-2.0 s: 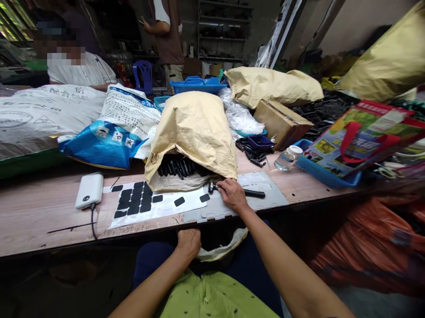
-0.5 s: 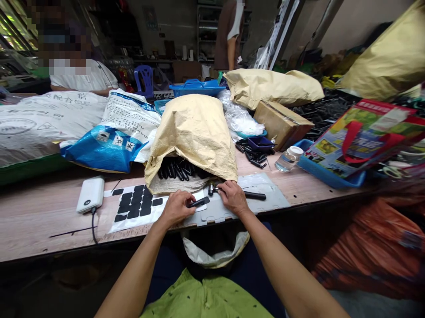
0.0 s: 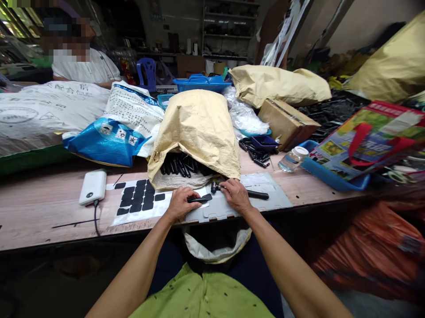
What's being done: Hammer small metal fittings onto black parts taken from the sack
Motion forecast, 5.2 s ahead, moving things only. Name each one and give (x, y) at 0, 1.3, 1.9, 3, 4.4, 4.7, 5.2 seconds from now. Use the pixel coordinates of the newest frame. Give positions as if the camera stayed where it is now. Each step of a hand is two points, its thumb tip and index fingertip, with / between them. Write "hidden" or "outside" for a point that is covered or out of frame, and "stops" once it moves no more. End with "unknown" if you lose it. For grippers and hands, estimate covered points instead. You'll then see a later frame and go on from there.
left hand: (200, 204)/(199, 199) (200, 205)/(199, 199) (201, 206)/(199, 200) (194, 235)/(198, 225) (198, 208)/(196, 208) (193, 202)/(197, 194) (195, 204)/(200, 196)

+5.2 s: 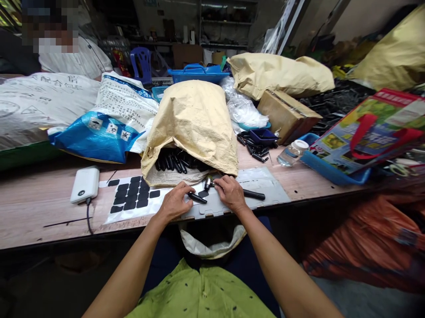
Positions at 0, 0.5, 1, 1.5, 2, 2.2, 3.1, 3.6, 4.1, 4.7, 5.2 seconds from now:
small hammer with black handle: (236, 190) (236, 190) (235, 190) (231, 193) (222, 209) (225, 206) (240, 192) stops
long black plastic part: (197, 198) (195, 197) (195, 197) (194, 199) (189, 198) (192, 198) (191, 198) (212, 222) hidden hidden hidden
left hand: (190, 200)/(196, 192) (194, 201)/(194, 195) (194, 199)/(195, 196) (194, 202)/(194, 197) (194, 202)/(194, 199) (194, 202)/(194, 197) (189, 202)/(190, 197) (209, 224)/(210, 220) (203, 234)/(203, 229) (185, 166)/(181, 166) (189, 173)/(182, 173)
right hand: (217, 186)/(214, 183) (216, 185)/(214, 182) (216, 185)/(214, 182) (213, 186)/(208, 182) (203, 200)/(195, 195) (207, 198)/(200, 192) (221, 186)/(217, 182) stops

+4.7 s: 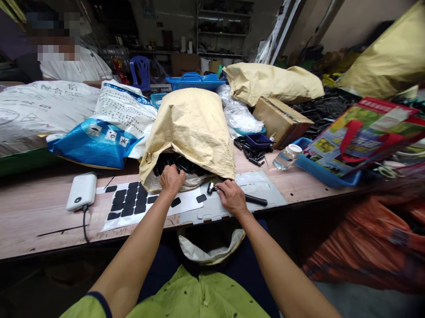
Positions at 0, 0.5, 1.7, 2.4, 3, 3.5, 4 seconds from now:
small hammer with black handle: (238, 195) (238, 196) (232, 198) (219, 207) (234, 193) stops
left hand: (183, 171)/(179, 171) (187, 178)/(180, 177) (191, 205)/(190, 200) (192, 205)/(190, 200) (188, 207)/(187, 200) (192, 208)/(190, 203) unknown
right hand: (219, 190)/(216, 186) (219, 190)/(216, 187) (214, 191)/(209, 187) (198, 200)/(192, 196) (215, 188)/(211, 185) (217, 189)/(214, 186) (217, 189)/(215, 186)

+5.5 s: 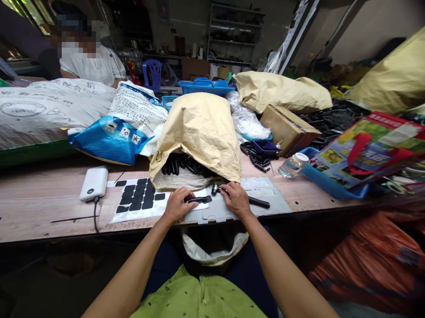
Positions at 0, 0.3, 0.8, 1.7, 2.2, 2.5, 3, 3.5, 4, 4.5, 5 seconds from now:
small hammer with black handle: (241, 197) (239, 199) (223, 207) (240, 197) stops
long black plastic part: (197, 200) (196, 199) (191, 199) (196, 200) (197, 200) (209, 217) hidden hidden hidden hidden hidden
left hand: (197, 202)/(194, 199) (196, 203)/(194, 198) (197, 202)/(193, 200) (194, 205)/(194, 197) (195, 203)/(195, 198) (207, 220)/(208, 217) (204, 236)/(208, 230) (199, 183)/(200, 183) (190, 174)/(188, 171) (196, 206)/(196, 197) (196, 205)/(196, 199)
right hand: (223, 191)/(221, 188) (219, 190)/(215, 186) (203, 198)/(197, 194) (222, 191)/(217, 188) (221, 192)/(219, 188) (221, 192)/(219, 188) (222, 192)/(219, 189) (222, 192)/(219, 188) (222, 192)/(220, 188) (222, 192)/(219, 189) (219, 191)/(214, 187)

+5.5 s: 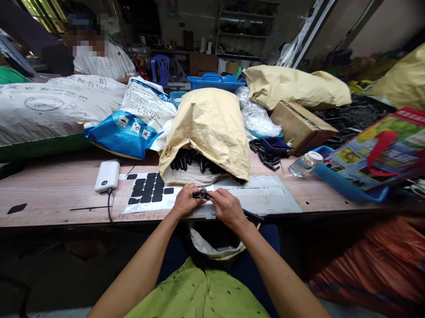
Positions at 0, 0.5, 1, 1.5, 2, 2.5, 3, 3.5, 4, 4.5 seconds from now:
small hammer with black handle: (232, 207) (240, 205) (246, 195) stops
left hand: (206, 200)/(201, 199) (204, 200)/(204, 196) (203, 195)/(202, 196) (204, 201)/(204, 197) (214, 237)/(214, 235) (201, 232)/(203, 223) (217, 209)/(217, 212) (203, 170)/(197, 171) (199, 199)/(199, 195) (204, 200)/(201, 195)
right hand: (213, 198)/(206, 192) (221, 195)/(214, 190) (228, 190)/(224, 186) stops

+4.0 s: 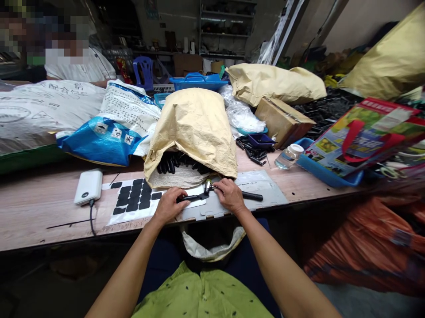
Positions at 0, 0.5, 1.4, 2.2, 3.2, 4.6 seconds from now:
small hammer with black handle: (234, 193) (234, 192) (223, 199) (228, 199) (239, 189) (239, 190)
long black plastic part: (189, 198) (193, 198) (190, 198) (192, 198) (211, 222) hidden
left hand: (188, 200)/(187, 197) (193, 201)/(190, 197) (192, 201)/(190, 196) (191, 201)/(190, 196) (207, 222)/(207, 219) (181, 171)/(177, 172)
right hand: (216, 189)/(213, 185) (216, 189)/(213, 186) (205, 190)/(199, 185) (208, 191)/(202, 187) (221, 187)/(218, 184) (222, 188)/(219, 185)

